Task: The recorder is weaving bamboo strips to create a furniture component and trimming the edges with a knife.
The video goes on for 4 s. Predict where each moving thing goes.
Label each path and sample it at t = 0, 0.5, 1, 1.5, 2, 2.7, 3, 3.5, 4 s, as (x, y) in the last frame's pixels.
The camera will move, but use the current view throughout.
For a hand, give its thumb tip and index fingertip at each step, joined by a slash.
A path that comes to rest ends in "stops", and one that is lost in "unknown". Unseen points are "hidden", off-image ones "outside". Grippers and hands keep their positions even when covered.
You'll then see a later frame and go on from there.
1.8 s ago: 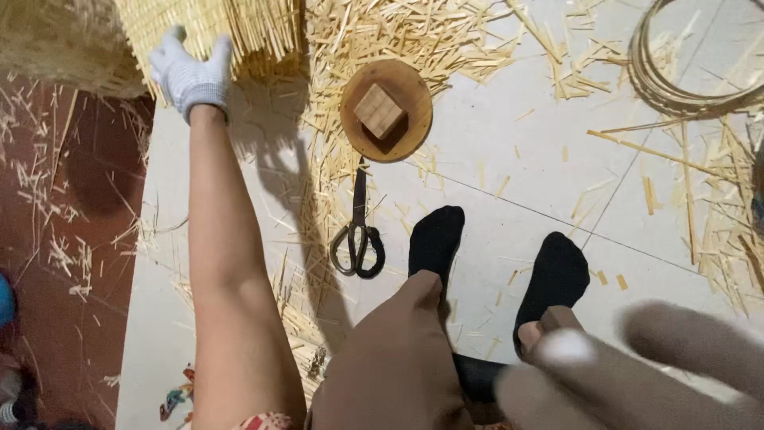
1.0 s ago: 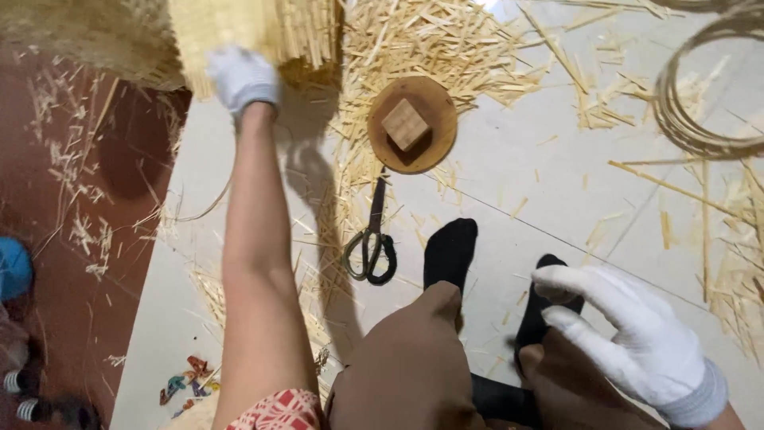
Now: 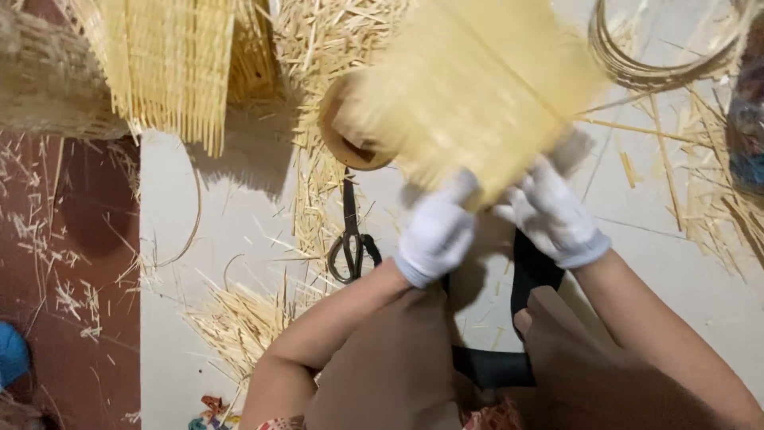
square woven bamboo mat: (475, 90) (478, 181) (484, 185) (475, 185) (502, 162) (508, 160) (462, 174) (486, 167) (508, 162)
round wooden disc with block handle: (356, 119) (362, 119) (449, 170) (478, 185) (343, 146) (342, 153) (326, 156) (343, 157) (336, 157)
left hand: (461, 218)/(463, 209) (381, 137)/(345, 88) (449, 182)/(423, 120) (484, 210)/(484, 152) (362, 158)/(308, 121) (357, 161)/(303, 129) (339, 161)/(285, 138) (356, 165)/(304, 137) (350, 164)/(297, 137)
right hand: (530, 184)/(513, 144) (523, 208)/(522, 195) (529, 192)/(524, 183) (524, 197)/(516, 191) (545, 192)/(538, 181) (553, 186)/(547, 173) (542, 206)/(534, 189) (545, 192)/(557, 167) (545, 192)/(540, 167)

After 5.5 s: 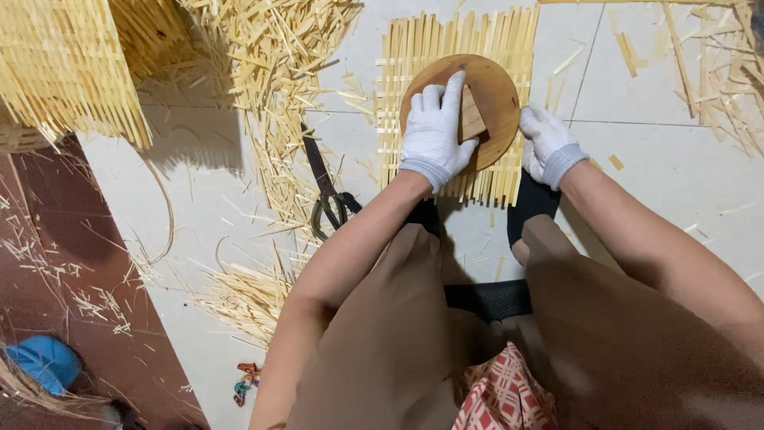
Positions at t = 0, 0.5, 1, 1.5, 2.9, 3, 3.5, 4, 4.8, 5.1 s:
square woven bamboo mat: (456, 107) (470, 114) (469, 115) (466, 116) (472, 119) (475, 116) (472, 116) (457, 100) (467, 97) (472, 94)
round wooden disc with block handle: (461, 113) (476, 119) (470, 123) (464, 126) (471, 129) (474, 125) (471, 127) (452, 128) hidden hidden
left hand: (472, 144)/(457, 69) (454, 143)/(436, 78) (395, 186)/(391, 198) (345, 150)/(339, 148) (390, 187)/(391, 183) (400, 179)/(400, 184) (289, 213)/(285, 211) (258, 206)/(230, 199) (444, 138)/(456, 115) (436, 91)/(417, 19)
right hand: (521, 111)/(510, 100) (500, 118)/(491, 111) (505, 122)/(497, 106) (497, 129)/(491, 113) (506, 132)/(499, 113) (507, 131)/(501, 110) (505, 134)/(497, 112) (505, 103)/(498, 66) (499, 132)/(483, 112) (504, 115)/(515, 7)

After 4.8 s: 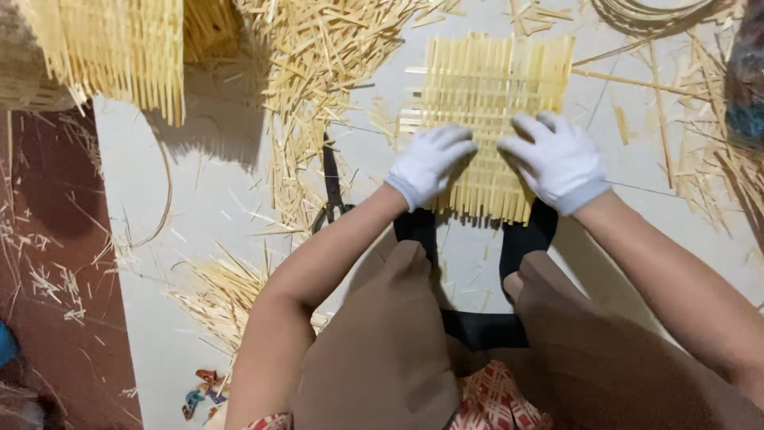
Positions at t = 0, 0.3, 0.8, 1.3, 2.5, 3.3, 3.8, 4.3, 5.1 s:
square woven bamboo mat: (487, 125) (488, 125) (487, 112) (489, 110) (492, 125) (491, 135) (485, 142) (474, 150) (476, 136)
left hand: (458, 159)/(474, 140) (457, 117)/(453, 54) (452, 135)/(466, 108) (438, 174)/(470, 122) (481, 191)/(490, 139) (478, 191)/(487, 146) (452, 145)/(430, 119) (442, 154)/(427, 123) (443, 155)/(450, 123)
right hand: (511, 159)/(500, 140) (514, 147)/(535, 62) (506, 145)/(502, 127) (494, 189)/(501, 127) (478, 137)/(502, 95) (508, 156)/(538, 142) (508, 157)/(543, 143) (505, 160)/(537, 149) (494, 157)/(501, 142)

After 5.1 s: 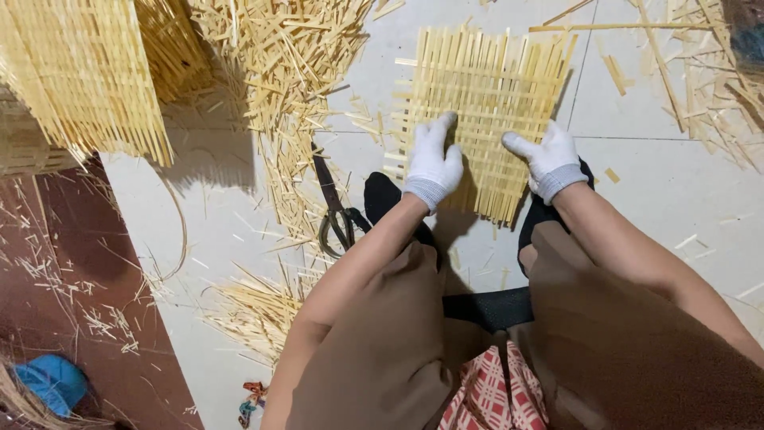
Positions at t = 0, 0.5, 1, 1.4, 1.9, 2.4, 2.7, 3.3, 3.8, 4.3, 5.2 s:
left hand: (452, 146)/(452, 112) (446, 148)/(446, 118) (447, 152)/(452, 121) (431, 147)/(419, 117) (434, 142)/(420, 110) (430, 135)/(429, 106) (428, 132)/(423, 106) (429, 129)/(433, 96) (432, 126)/(422, 96) (470, 162)/(461, 108) (473, 164)/(463, 109)
right hand: (506, 138)/(513, 119) (508, 142)/(515, 123) (504, 141)/(513, 124) (506, 142)/(515, 123) (504, 146)/(513, 130) (510, 146)/(519, 128) (510, 146)/(519, 125) (510, 141)/(521, 123) (509, 139)/(517, 121) (508, 121)/(509, 103) outside

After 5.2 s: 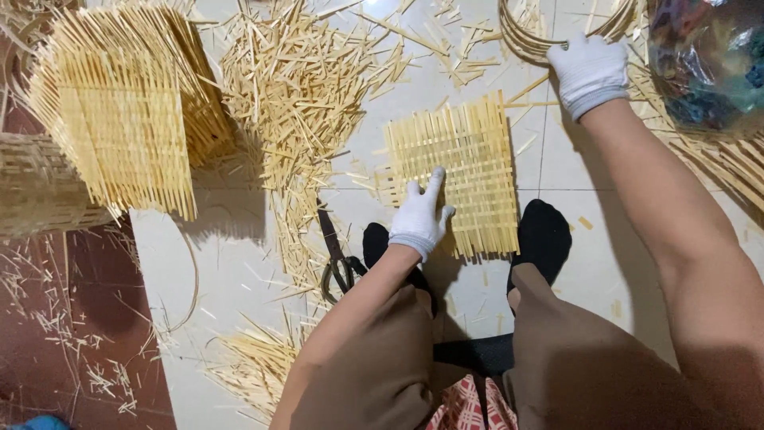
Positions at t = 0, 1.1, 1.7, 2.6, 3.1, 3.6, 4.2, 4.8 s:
square woven bamboo mat: (454, 179) (453, 170) (452, 164) (458, 161) (469, 187) (465, 197) (466, 200) (467, 204)
thin bamboo hoop: (566, 12) (454, 176) (451, 165) (455, 162) (464, 189) (462, 200) (464, 204) (466, 205)
left hand: (451, 212)/(439, 166) (402, 195)/(386, 157) (403, 179)/(392, 161) (406, 171)/(397, 146) (416, 192)/(412, 167) (413, 206)/(410, 183) (414, 205)/(410, 183) (461, 161)/(469, 152)
right hand: (560, 67)/(562, 57) (508, 163)/(512, 141) (498, 148)/(500, 129) (503, 149)/(507, 126) (514, 181)/(519, 163) (514, 196)/(518, 177) (509, 190)/(516, 178) (494, 167)/(487, 158)

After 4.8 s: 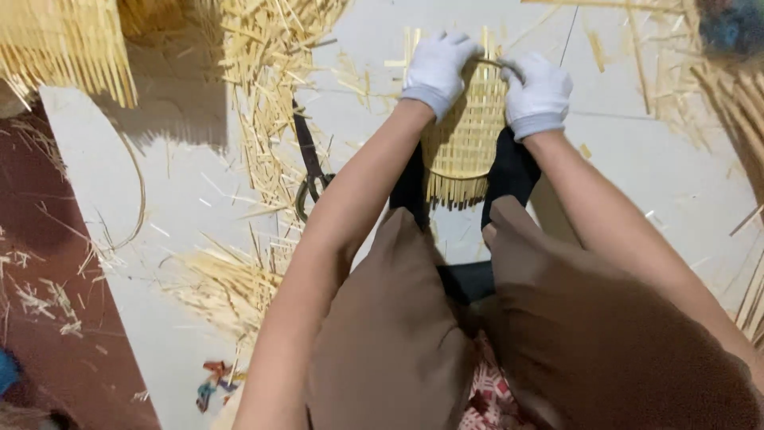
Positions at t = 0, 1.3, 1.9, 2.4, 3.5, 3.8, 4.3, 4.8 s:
square woven bamboo mat: (466, 119) (464, 124) (458, 128) (456, 133) (455, 151) (449, 147) (460, 142) (487, 105)
thin bamboo hoop: (466, 119) (464, 120) (457, 126) (455, 130) (454, 142) (446, 144) (459, 140) (492, 110)
left hand: (466, 65)/(477, 54) (486, 57)/(483, 54) (439, 86)/(439, 67) (441, 87)/(441, 75) (439, 93)/(442, 79) (426, 134)/(430, 120) (459, 191)/(459, 211) (446, 95)/(442, 101)
right hand: (506, 73)/(501, 60) (498, 47)/(494, 67) (465, 66)/(459, 55) (457, 72)/(453, 68) (440, 73)/(452, 84) (443, 77)/(449, 58) (386, 112)/(421, 122) (550, 50)/(545, 71)

